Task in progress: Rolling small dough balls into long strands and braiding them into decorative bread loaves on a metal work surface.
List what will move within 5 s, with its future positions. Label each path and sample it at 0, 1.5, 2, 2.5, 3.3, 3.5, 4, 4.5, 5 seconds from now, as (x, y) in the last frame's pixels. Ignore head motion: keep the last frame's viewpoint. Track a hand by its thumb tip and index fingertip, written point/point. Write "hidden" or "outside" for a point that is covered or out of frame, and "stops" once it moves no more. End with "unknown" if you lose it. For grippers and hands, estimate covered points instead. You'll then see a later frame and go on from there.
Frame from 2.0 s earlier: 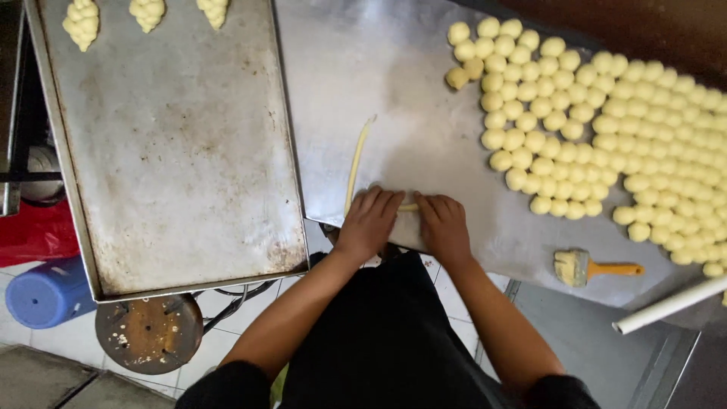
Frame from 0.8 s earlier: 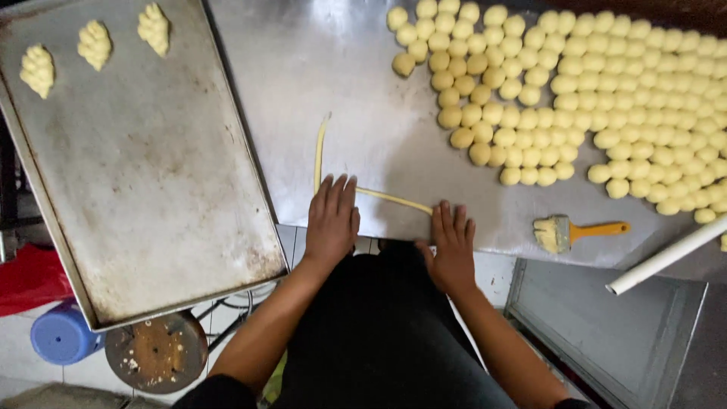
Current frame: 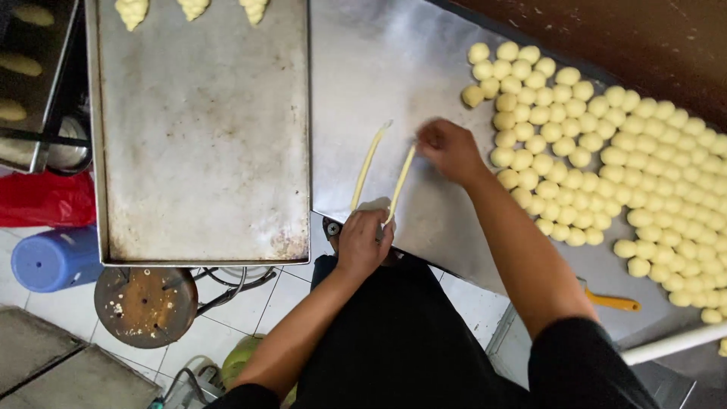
dough strand: (401, 182) (389, 170) stops
dough piece: hidden (445, 229) (439, 236) (437, 222) (470, 233) (469, 234) (471, 233) (394, 193) (375, 167)
left hand: (388, 222)/(389, 213) (378, 238)/(381, 218) (372, 249)/(376, 236) (398, 234)/(404, 216) (465, 261)/(472, 223) (447, 264)/(459, 220) (435, 219)/(443, 207) (381, 226)/(378, 218) (379, 216)/(374, 202)
right hand: (418, 149)/(422, 142) (423, 263)/(427, 243) (398, 252)/(428, 211) (401, 238)/(426, 203) (454, 253)/(483, 225) (455, 265)/(495, 239) (503, 260)/(517, 249) (418, 161)/(419, 162) (387, 114)/(400, 108)

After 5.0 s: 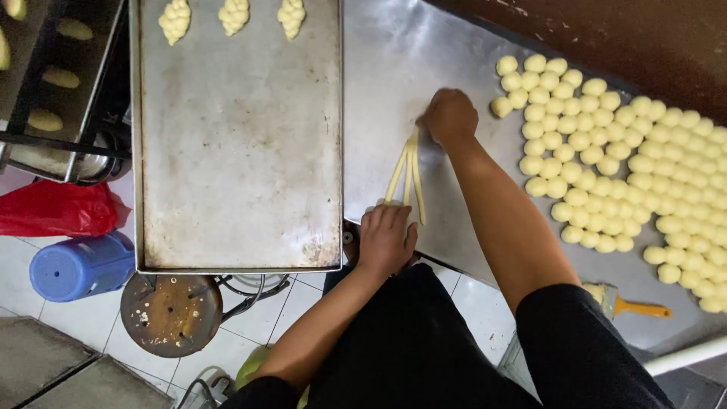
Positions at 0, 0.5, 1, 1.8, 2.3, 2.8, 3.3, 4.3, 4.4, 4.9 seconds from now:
dough strand: (398, 170) (398, 173) (408, 131) hidden hidden hidden hidden hidden hidden hidden
dough strand: (418, 182) (419, 181) (432, 129) hidden hidden hidden hidden hidden hidden hidden
braided dough loaf: hidden hidden hidden (408, 146) (416, 142) (424, 141) (414, 145) (419, 150) (419, 149) (417, 155)
left hand: (414, 225)/(410, 210) (399, 210)/(385, 197) (413, 107)/(405, 108) (414, 179)/(414, 166) (459, 188)/(448, 158) (436, 183)/(433, 178) (371, 142)/(366, 136) (461, 186)/(450, 154) (460, 187)/(451, 154) (371, 161)/(368, 154)
right hand: (419, 125)/(431, 119) (425, 216)/(434, 209) (449, 122)/(453, 115) (411, 206)/(421, 200) (442, 110)/(439, 114) (454, 166)/(453, 157) (382, 176)/(382, 152) (467, 141)/(469, 141) (464, 144)/(469, 143) (410, 188)/(407, 170)

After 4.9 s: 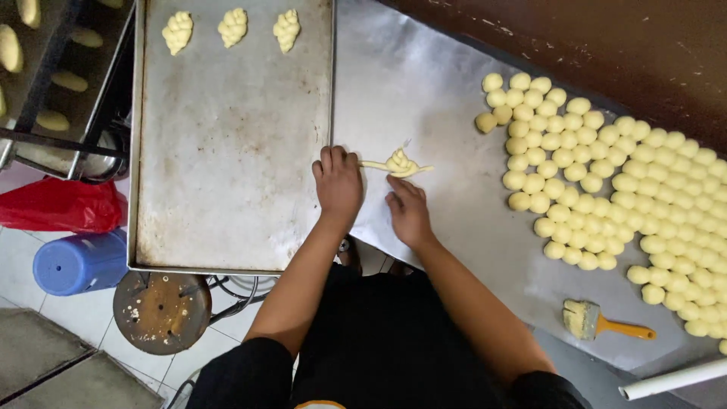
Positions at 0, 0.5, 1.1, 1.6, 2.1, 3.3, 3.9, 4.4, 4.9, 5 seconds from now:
braided dough loaf: (400, 164) (401, 164) (400, 168) (399, 168) (401, 169) (399, 170) (398, 166) (228, 119) (178, 90) (178, 90)
left hand: (356, 168)/(353, 161) (423, 206)/(416, 184) (392, 189)/(391, 187) (402, 215)/(408, 194) (399, 193)/(398, 190) (412, 204)/(409, 196) (400, 179)/(383, 165) (212, 123)/(190, 94) (128, 115)/(107, 101) (126, 134)/(119, 126)
right hand: (392, 195)/(389, 178) (431, 196)/(433, 187) (403, 201)/(400, 197) (415, 187)/(416, 187) (425, 209)/(410, 195) (430, 177)/(421, 165) (391, 154)/(388, 144) (223, 103)/(222, 92) (210, 98)/(198, 78) (254, 113)/(252, 87)

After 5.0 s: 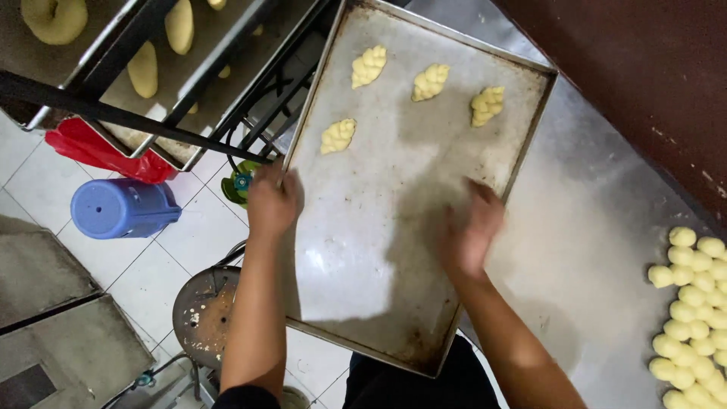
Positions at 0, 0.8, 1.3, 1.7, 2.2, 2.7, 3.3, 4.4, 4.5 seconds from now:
metal baking tray: (392, 182) (400, 199) (380, 177) stops
dough piece: hidden hidden outside outside (565, 369) (550, 363) (537, 349) (570, 352) (575, 349)
left hand: (288, 172)/(280, 158) (365, 228)/(348, 214) (483, 320)/(489, 305) (494, 337)/(499, 338) (484, 373)/(492, 370) (458, 367)/(466, 363) (525, 373)/(540, 352) outside/(563, 361) (567, 387)/(564, 339)
right hand: (445, 204)/(460, 181) (511, 350)/(509, 322) outside outside (526, 405)/(531, 384) (506, 366)/(547, 333) (497, 391)/(531, 359) (553, 399)/(591, 374) (565, 378)/(605, 355)

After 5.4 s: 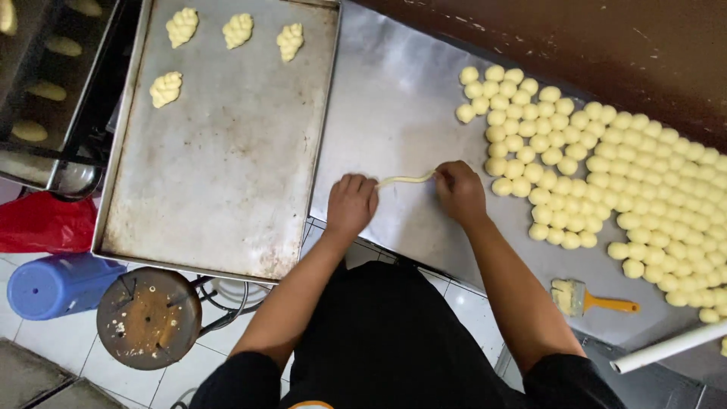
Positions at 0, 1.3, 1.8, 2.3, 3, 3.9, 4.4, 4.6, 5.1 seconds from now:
dough piece: (406, 178) (379, 174) stops
dough piece: hidden (441, 207) (435, 153) (433, 163) (430, 228) (448, 212) (414, 190) (399, 180) (399, 178)
left hand: (375, 189)/(375, 183) (369, 235)/(377, 212) (356, 252)/(364, 239) (366, 238)/(376, 227) (411, 227)/(417, 215) (416, 214)/(422, 198) (407, 225)/(404, 220) (404, 225)/(403, 222) (405, 249)/(409, 224)
right hand: (434, 174)/(436, 171) (442, 216)/(445, 206) (400, 135)/(430, 104) (401, 135)/(439, 101) (464, 242)/(460, 230) (486, 232)/(492, 217) (433, 160)/(431, 148) (404, 139)/(404, 140) (465, 150)/(470, 143)

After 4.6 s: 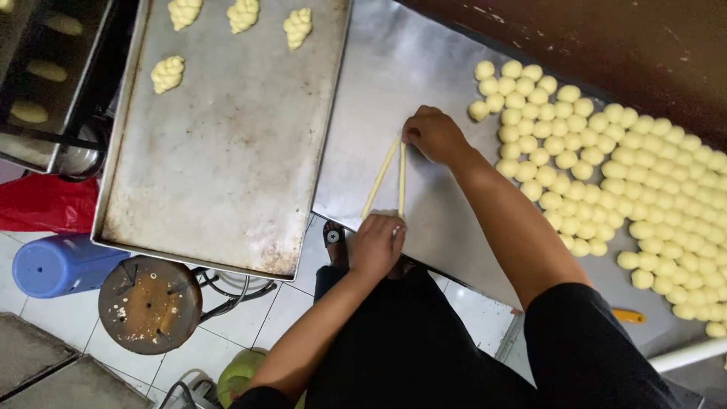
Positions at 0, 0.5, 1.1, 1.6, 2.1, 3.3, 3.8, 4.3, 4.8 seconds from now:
dough piece: hidden hidden (449, 234) (449, 220) (453, 222) (478, 228) (472, 228) (387, 174) (387, 172)
left hand: (405, 229)/(403, 225) (404, 252)/(409, 227) (391, 236)/(398, 222) (375, 251)/(383, 239) (409, 229)/(415, 210) (462, 251)/(473, 208) (441, 216)/(444, 211) (378, 225)/(380, 214) (386, 216)/(384, 205)
right hand: (409, 139)/(409, 140) (472, 152)/(477, 146) (437, 262)/(433, 245) (408, 227)/(439, 192) (412, 243)/(442, 208) (470, 267)/(508, 243) (504, 245)/(507, 243) (410, 142)/(408, 143) (402, 130)/(421, 123)

